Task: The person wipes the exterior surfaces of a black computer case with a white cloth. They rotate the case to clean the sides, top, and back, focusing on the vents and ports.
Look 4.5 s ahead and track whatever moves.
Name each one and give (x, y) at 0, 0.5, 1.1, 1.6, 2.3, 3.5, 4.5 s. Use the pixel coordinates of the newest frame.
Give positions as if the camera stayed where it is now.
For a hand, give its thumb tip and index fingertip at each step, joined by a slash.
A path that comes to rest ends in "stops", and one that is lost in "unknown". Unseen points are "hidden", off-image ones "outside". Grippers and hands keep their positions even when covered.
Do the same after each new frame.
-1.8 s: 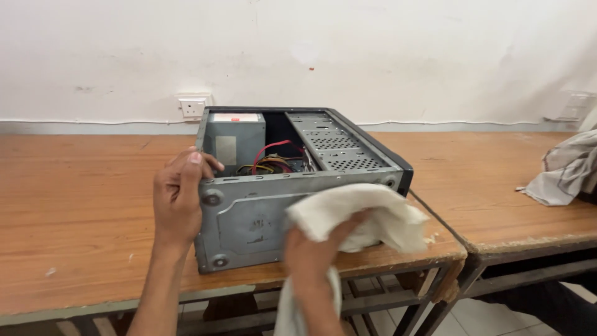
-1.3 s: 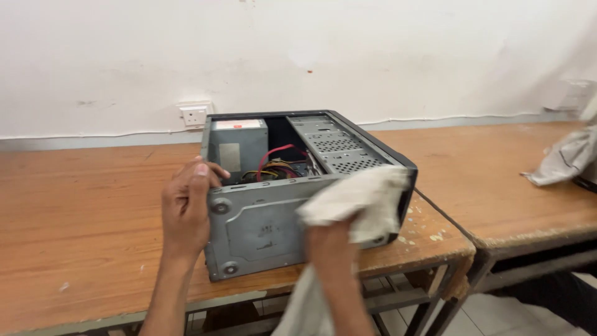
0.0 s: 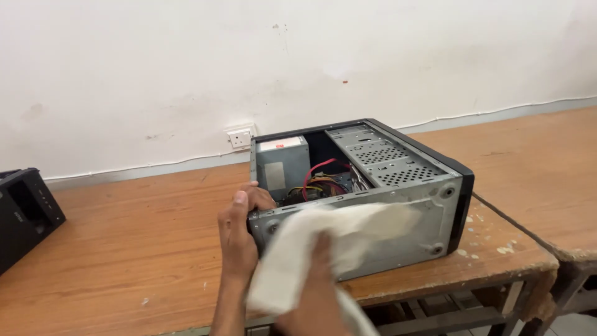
open black and grey computer case: (354, 194) (362, 210) (368, 212) (350, 212) (360, 211) (349, 206) (345, 209)
white cloth: (317, 238) (377, 237) (299, 232) (449, 230) (277, 273) (377, 231) (450, 252)
left hand: (240, 193)/(270, 217) (243, 193)/(274, 225) (211, 200)/(253, 163) (231, 183)/(272, 182) (229, 181)/(272, 188) (241, 188)/(272, 207) (244, 190)/(277, 209)
right hand: (295, 310)/(305, 283) (302, 266)/(321, 232) (269, 260)/(275, 219) (368, 234)/(387, 192) (263, 303)/(258, 257) (336, 253)/(377, 214) (454, 235)/(476, 213)

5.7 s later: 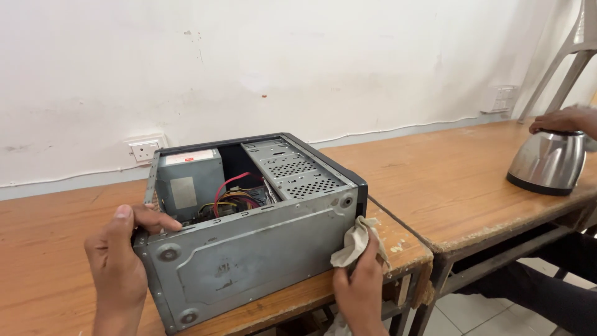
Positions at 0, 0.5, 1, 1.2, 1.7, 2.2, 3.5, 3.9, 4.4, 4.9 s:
open black and grey computer case: (249, 219) (244, 217) (250, 215) (250, 214) (252, 221) (248, 217) (246, 222) (249, 216) (256, 216) (261, 214)
white cloth: (357, 245) (354, 242) (363, 237) (360, 238) (365, 254) (363, 272) (348, 214) (358, 235) (355, 253) (353, 244)
right hand: (342, 261)/(365, 226) (346, 255)/(363, 221) (365, 217)/(383, 200) (364, 206)/(376, 189) (364, 221)/(376, 201) (357, 240)/(365, 230) (293, 239)/(331, 204) (329, 242)/(341, 231) (348, 254)/(353, 244) (332, 254)/(346, 232)

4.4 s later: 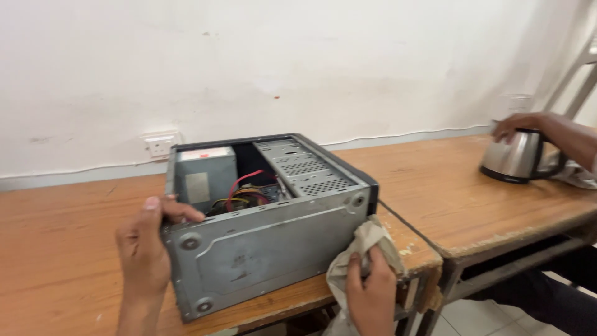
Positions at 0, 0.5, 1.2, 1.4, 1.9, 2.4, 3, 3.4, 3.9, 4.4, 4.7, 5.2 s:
open black and grey computer case: (269, 213) (267, 214) (252, 224) (249, 230) (258, 224) (256, 228) (252, 226) (236, 229) (280, 213) stops
white cloth: (362, 252) (360, 242) (356, 227) (339, 261) (315, 309) (300, 322) outside (337, 315) (387, 302) (293, 329) (305, 319) (337, 299)
left hand: (149, 199)/(191, 218) (142, 206)/(190, 222) (211, 236)/(247, 240) (207, 233)/(241, 240) (173, 191)/(182, 217) (168, 192)/(177, 220) (165, 190)/(172, 219) (213, 199)/(225, 228) (319, 253)/(304, 223) (249, 329)/(249, 314) (286, 329)/(272, 302) outside/(330, 332)
right hand: (355, 252)/(360, 243) (340, 252)/(353, 232) (347, 232)/(355, 236) (344, 266)/(340, 245) (350, 305)/(342, 294) unknown

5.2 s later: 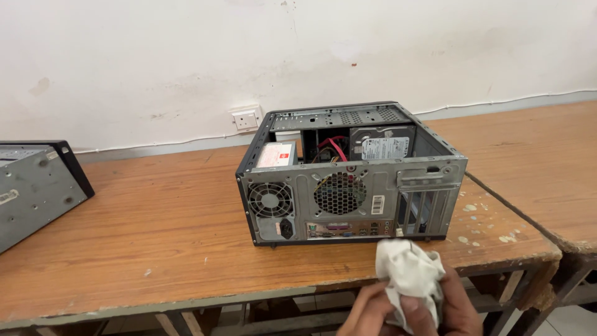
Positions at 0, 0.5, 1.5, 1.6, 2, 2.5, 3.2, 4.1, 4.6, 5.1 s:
open black and grey computer case: (348, 173) (351, 178) (340, 180) (338, 182) (342, 177) (349, 177) (346, 177) (345, 182) (342, 183) (349, 183)
white cloth: (409, 275) (362, 185) (345, 245) (353, 236) (283, 229) (277, 196) (336, 250) (377, 252) (364, 250) (405, 251)
left hand: (398, 315)/(398, 305) (265, 164)/(275, 163) (240, 172)/(265, 173) (231, 170)/(261, 178) (217, 170)/(253, 170) (220, 168)/(258, 170) (219, 167)/(259, 182) (222, 169)/(259, 188) (221, 171)/(258, 189) (228, 168)/(264, 191)
right hand: (410, 296)/(423, 257) (362, 209)/(358, 184) (342, 256)/(343, 242) (342, 243)/(354, 219) (267, 242)/(257, 221) (263, 215)/(254, 189) (322, 267)/(307, 251) (371, 267)/(373, 247) (350, 256)/(357, 239) (384, 262)/(384, 242)

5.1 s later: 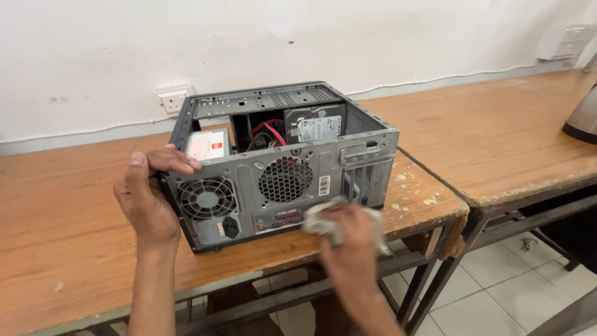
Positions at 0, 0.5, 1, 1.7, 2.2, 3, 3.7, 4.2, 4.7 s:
white cloth: (340, 224) (324, 222) (274, 214) (226, 190) (227, 246) (220, 237) (268, 205) (264, 194) (271, 172)
left hand: (132, 155)/(185, 179) (130, 155)/(181, 174) (126, 157)/(180, 177) (122, 155)/(178, 172) (121, 155)/(177, 171) (121, 155)/(181, 157) (155, 177)/(154, 129) (144, 163)/(154, 129) (130, 168)/(161, 133)
right hand: (322, 237)/(320, 218) (314, 227)/(319, 209) (269, 229)/(272, 209) (197, 216)/(178, 191) (210, 269)/(188, 251) (209, 260)/(191, 241) (250, 219)/(247, 192) (245, 215)/(241, 188) (243, 195)/(243, 168)

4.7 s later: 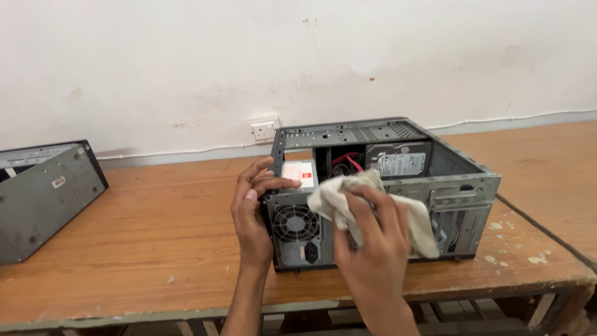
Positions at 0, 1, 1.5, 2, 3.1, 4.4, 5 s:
white cloth: (364, 207) (330, 235) (366, 263) (347, 264) (359, 236) (335, 266) (362, 247)
left hand: (253, 192)/(275, 165) (247, 187)/(277, 178) (250, 185)/(278, 180) (244, 181)/(277, 174) (254, 183)/(279, 177) (255, 181)/(276, 174) (260, 183)/(280, 175)
right hand: (335, 224)/(340, 201) (340, 250)/(346, 232) (359, 265)/(364, 254) (320, 264)/(328, 253) (357, 240)/(369, 230) (312, 275)/(308, 247) (365, 260)/(352, 240)

